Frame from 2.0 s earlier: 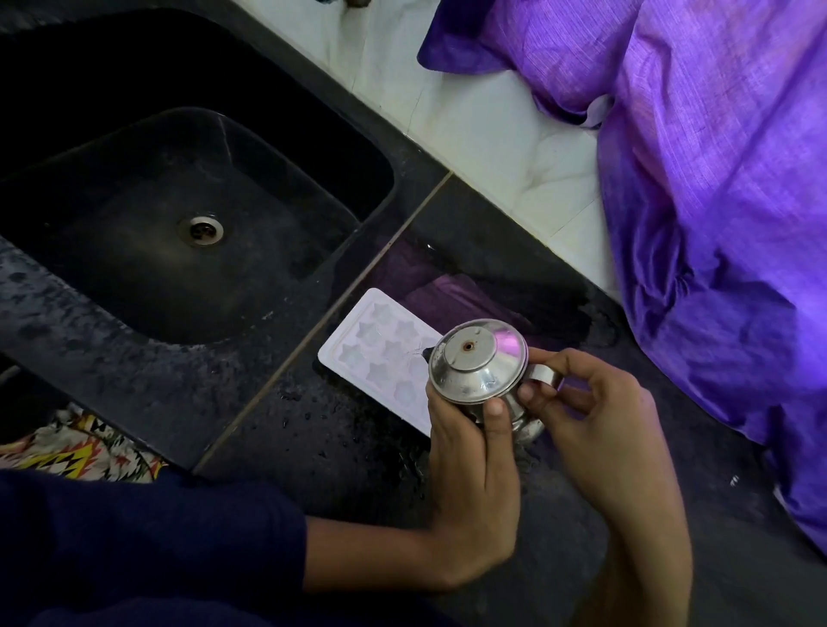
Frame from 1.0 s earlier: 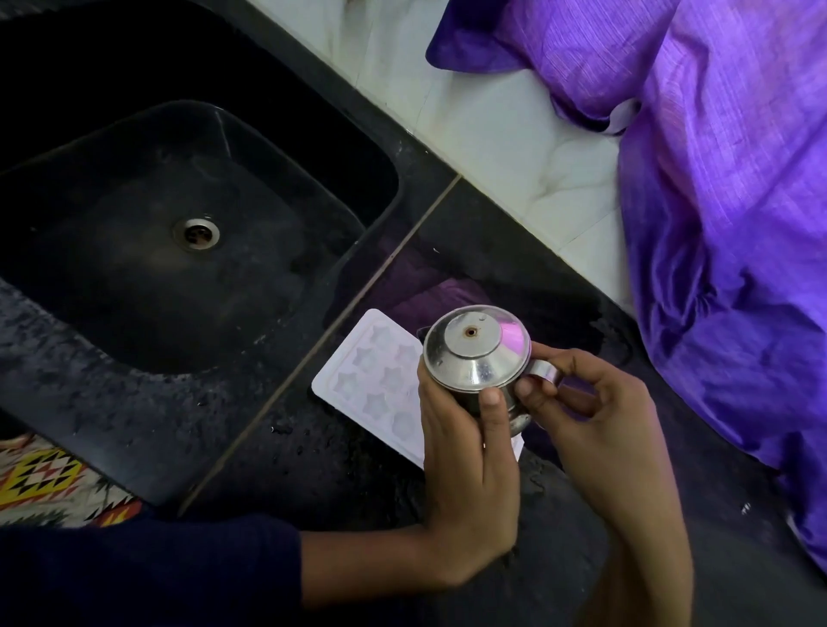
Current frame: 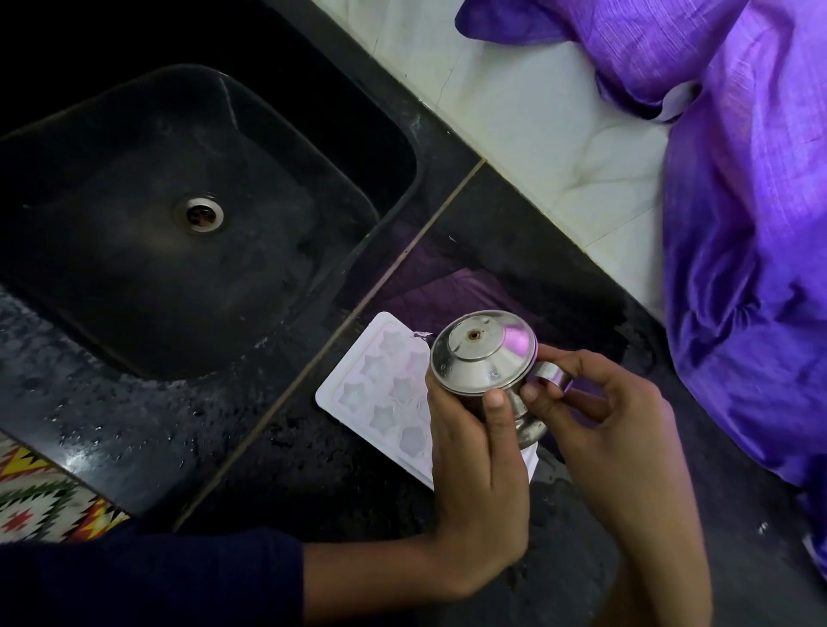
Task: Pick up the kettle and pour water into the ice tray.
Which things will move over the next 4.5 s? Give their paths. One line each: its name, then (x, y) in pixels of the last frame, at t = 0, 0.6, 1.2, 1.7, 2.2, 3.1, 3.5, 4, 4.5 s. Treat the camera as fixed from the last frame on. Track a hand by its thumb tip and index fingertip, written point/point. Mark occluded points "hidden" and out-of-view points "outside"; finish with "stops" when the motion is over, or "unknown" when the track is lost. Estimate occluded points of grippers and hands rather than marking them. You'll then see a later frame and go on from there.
small steel kettle: (487, 365) (494, 367) (485, 396) (485, 401) (489, 406) (469, 466) (459, 468) stops
left hand: (500, 386)/(462, 330) (510, 391)/(465, 331) (501, 416)/(454, 349) (503, 416)/(456, 354) (506, 421)/(453, 355) (487, 465)/(430, 389) (472, 459)/(415, 403) (472, 454)/(416, 407) (474, 454)/(410, 401)
right hand: (520, 388)/(519, 359) (529, 396)/(531, 365) (522, 412)/(519, 379) (523, 417)/(517, 383) (524, 422)/(520, 388) (512, 453)/(510, 469) (497, 456)/(502, 473) stops

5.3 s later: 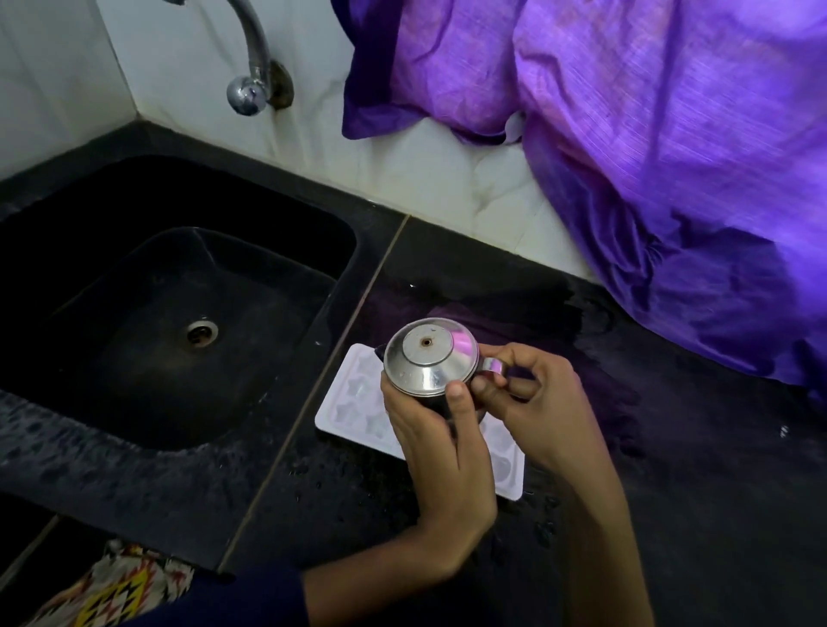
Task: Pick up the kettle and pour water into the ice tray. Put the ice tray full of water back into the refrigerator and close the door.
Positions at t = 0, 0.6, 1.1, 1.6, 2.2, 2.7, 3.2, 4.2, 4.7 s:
small steel kettle: (433, 365) (467, 278) (460, 248) (455, 249) (451, 260) (451, 260) (451, 260) hidden hidden
white ice tray: (393, 421) (393, 421) (393, 421) (393, 421) (393, 421) (431, 418) (414, 410) outside hidden
left hand: (457, 378)/(401, 337) (478, 296)/(444, 272) (453, 261)/(441, 247) (445, 265)/(435, 250) (333, 342)/(334, 333) (327, 395)/(344, 385) (308, 386)/(323, 375) outside unknown
right hand: (469, 378)/(467, 369) (488, 299)/(501, 297) (473, 270)/(477, 257) (467, 273)/(473, 263) (549, 419)/(561, 403) (521, 467)/(512, 452) (507, 458)/(500, 442) outside unknown

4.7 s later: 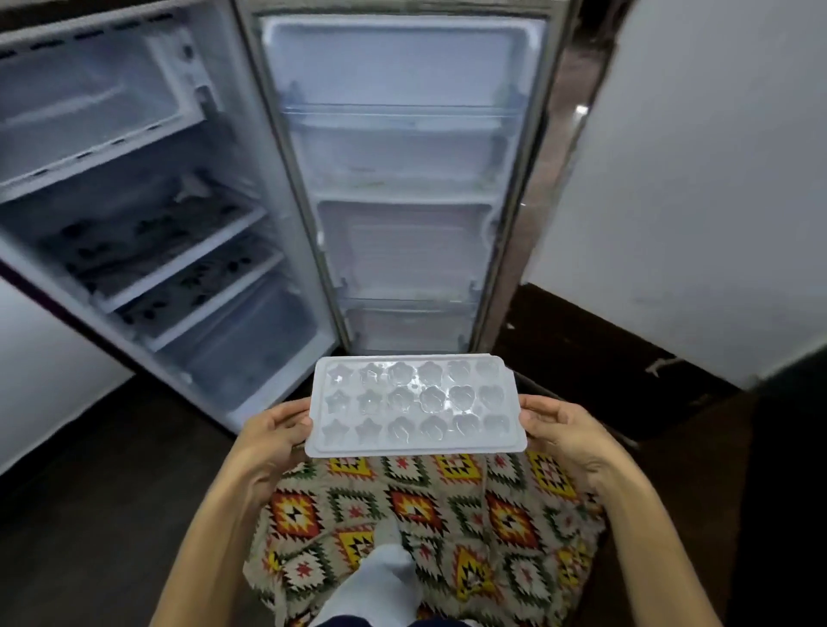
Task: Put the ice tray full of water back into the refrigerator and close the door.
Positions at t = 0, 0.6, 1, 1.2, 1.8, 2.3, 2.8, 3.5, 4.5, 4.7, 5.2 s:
white ice tray: (416, 405) (295, 326) (257, 288) (224, 259) (110, 155) (76, 141) (77, 137) (61, 128) stops
maroon refrigerator door: (407, 187) (407, 187) (407, 187) (407, 187) (407, 187) (407, 187) (407, 187) (407, 187) (407, 187) (388, 172) (389, 183)
left hand: (311, 421)/(319, 404) (194, 357)/(196, 344) (168, 308)/(168, 300) (128, 272)/(126, 263) (23, 176)/(17, 165) outside outside (232, 276)/(231, 269) (471, 264)/(465, 263) (459, 258)/(455, 255) (460, 264)/(455, 261)
right hand: (515, 418)/(506, 400) (357, 280)/(350, 272) (308, 225)/(299, 223) (272, 194)/(262, 193) (170, 115)/(155, 112) (128, 103)/(121, 103) (146, 100)/(138, 98) (280, 264)/(270, 266) (535, 139)/(536, 153) (538, 127)/(525, 151) (544, 159)/(525, 171)

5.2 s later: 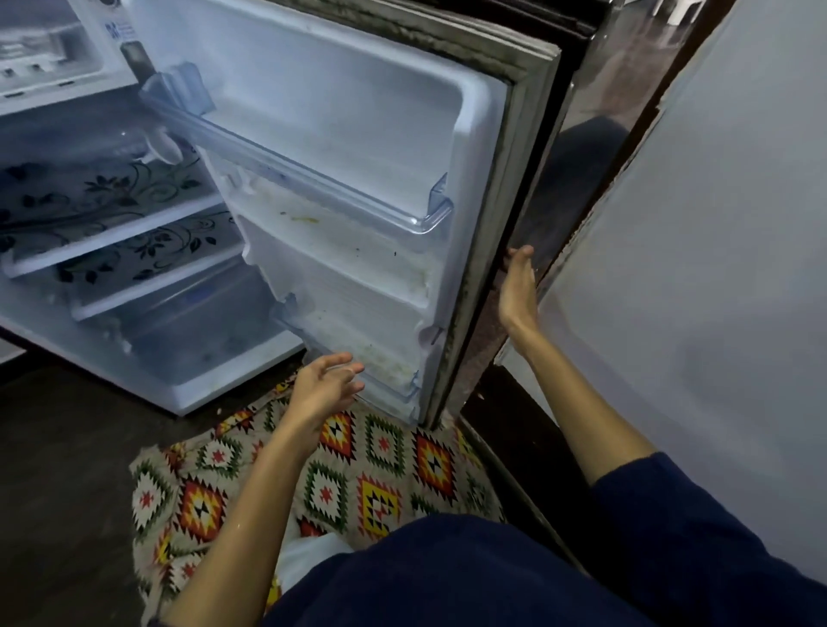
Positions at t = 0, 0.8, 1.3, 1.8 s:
maroon refrigerator door: (355, 207) (192, 251) (162, 199) (145, 174)
left hand: (356, 365)/(355, 357) (155, 478)/(185, 459) (6, 473)/(30, 463) outside
right hand: (527, 248)/(510, 249) (292, 398)/(299, 351) (71, 429)/(87, 383) outside

